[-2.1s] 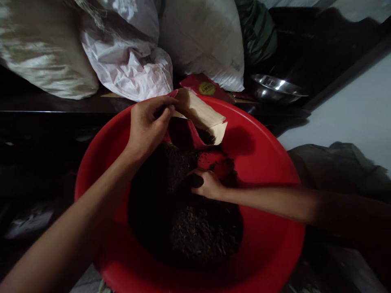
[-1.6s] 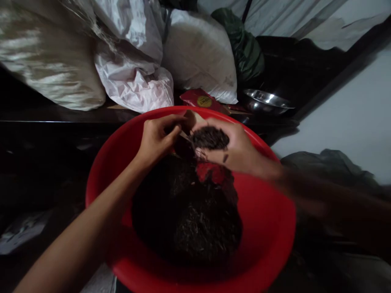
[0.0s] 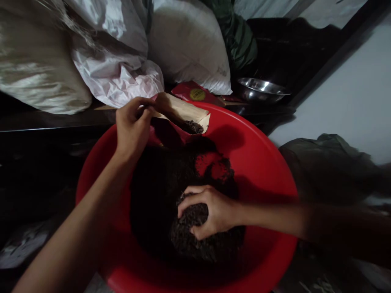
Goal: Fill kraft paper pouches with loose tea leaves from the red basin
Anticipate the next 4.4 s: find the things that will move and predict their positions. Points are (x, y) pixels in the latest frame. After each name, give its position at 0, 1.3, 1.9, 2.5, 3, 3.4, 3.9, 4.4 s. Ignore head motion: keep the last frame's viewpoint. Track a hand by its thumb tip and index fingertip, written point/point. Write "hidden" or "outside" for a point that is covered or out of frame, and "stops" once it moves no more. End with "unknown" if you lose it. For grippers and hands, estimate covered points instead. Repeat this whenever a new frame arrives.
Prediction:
red kraft paper pouch: (178, 120) (181, 118) (179, 119) (178, 124) (175, 141) (173, 130) (195, 143) (184, 142)
handful of loose tea leaves: (194, 215) hidden hidden (179, 210) (212, 133) hidden hidden hidden
left hand: (154, 110)/(160, 108) (149, 98)/(153, 96) (149, 106)/(153, 101) (147, 109)/(153, 107) (160, 120)/(163, 117) (159, 110)/(163, 107) (160, 118)/(166, 116) (149, 125)/(151, 125)
right hand: (191, 231)/(180, 221) (214, 113)/(206, 121) (167, 186)/(164, 171) (177, 231)/(168, 207) (195, 151)/(190, 127) (181, 130)/(170, 123) (210, 149)/(208, 155) (204, 125)/(204, 137)

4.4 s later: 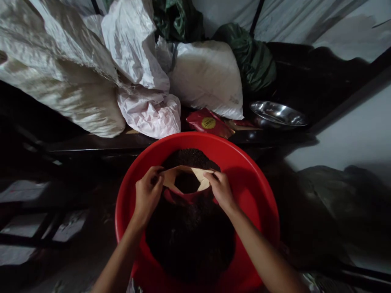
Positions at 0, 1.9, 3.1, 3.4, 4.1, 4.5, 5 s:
red kraft paper pouch: (187, 184) (207, 216) (203, 204) (202, 203) (203, 205) (204, 202) (201, 199)
handful of loose tea leaves: hidden hidden (231, 222) (224, 216) (221, 212) hidden hidden
left hand: (164, 172)/(166, 169) (196, 256)/(196, 236) (200, 235)/(192, 216) (212, 245)/(208, 237) (216, 245)/(213, 235) (216, 233)/(212, 232) (179, 207)/(188, 204)

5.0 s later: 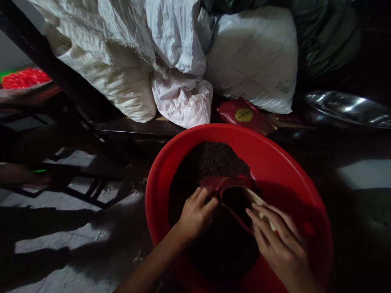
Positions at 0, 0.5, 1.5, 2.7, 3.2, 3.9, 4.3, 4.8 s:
red kraft paper pouch: (233, 199) (236, 193) (232, 181) (232, 181) (226, 181) (229, 182) (231, 179) (233, 181)
handful of loose tea leaves: hidden hidden hidden (313, 219) (253, 168) hidden hidden hidden
left hand: (208, 203)/(218, 202) (201, 186)/(207, 187) (206, 178)/(210, 177) (206, 187)/(216, 180) (205, 190)/(216, 179) (205, 186)/(210, 182) (202, 183)/(210, 174) (202, 183)/(210, 174)
right hand: (255, 220)/(246, 209) (265, 191)/(262, 197) (231, 213)/(235, 213) (319, 212)/(303, 190) (254, 162)/(262, 141) (246, 194)/(237, 183) (258, 203)/(251, 205) (192, 232)/(193, 218)

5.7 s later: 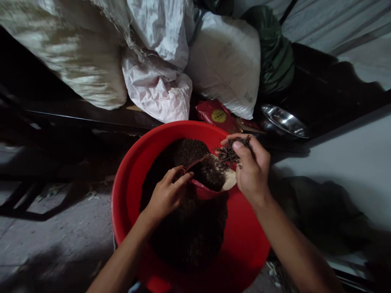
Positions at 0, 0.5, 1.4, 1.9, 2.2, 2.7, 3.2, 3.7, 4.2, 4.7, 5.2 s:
red kraft paper pouch: (210, 177) (209, 182) (207, 204) (206, 198) (202, 193) (207, 186) (202, 179) (212, 178) (207, 187) (199, 185) (190, 187)
left hand: (180, 184)/(191, 174) (187, 185)/(189, 179) (185, 200)/(192, 201) (195, 195)/(199, 192) (192, 193)/(196, 198) (193, 197)/(201, 185) (187, 188)/(197, 185) (191, 179)/(194, 175) (178, 182)/(194, 182) (184, 187)/(195, 186) (182, 178)/(183, 177)
right hand: (233, 144)/(226, 141) (244, 176)/(242, 165) (213, 212)/(213, 189) (205, 206)/(209, 183) (208, 195)/(209, 202) (221, 194)/(209, 195) (205, 185)/(196, 184) (238, 203)/(233, 186) (221, 187)/(218, 192) (205, 189)/(206, 187) (198, 181)/(201, 188)

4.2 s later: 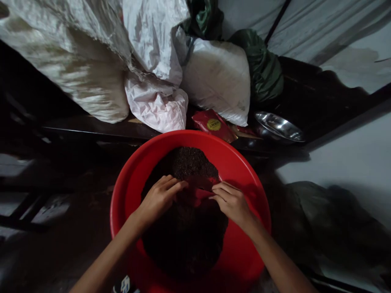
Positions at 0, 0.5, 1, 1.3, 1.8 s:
red kraft paper pouch: (199, 190) (191, 189) (184, 191) (181, 192) (205, 183)
left hand: (172, 187)/(186, 186) (177, 190)/(187, 189) (176, 183)/(176, 182) (174, 185)/(177, 187) (169, 185)/(177, 189)
right hand: (213, 190)/(210, 195) (198, 193)/(199, 191) (192, 185)/(194, 192) (184, 186)/(186, 189) (181, 186)/(183, 192)

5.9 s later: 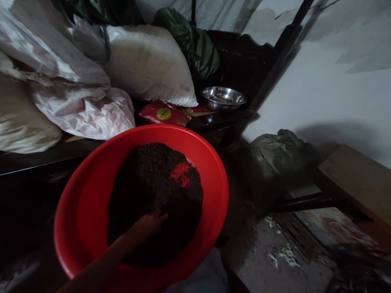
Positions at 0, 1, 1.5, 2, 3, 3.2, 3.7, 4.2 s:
left hand: (156, 224)/(167, 216) (138, 189)/(138, 193) (130, 184)/(132, 188) (133, 182)/(132, 187) (160, 180)/(163, 187) stops

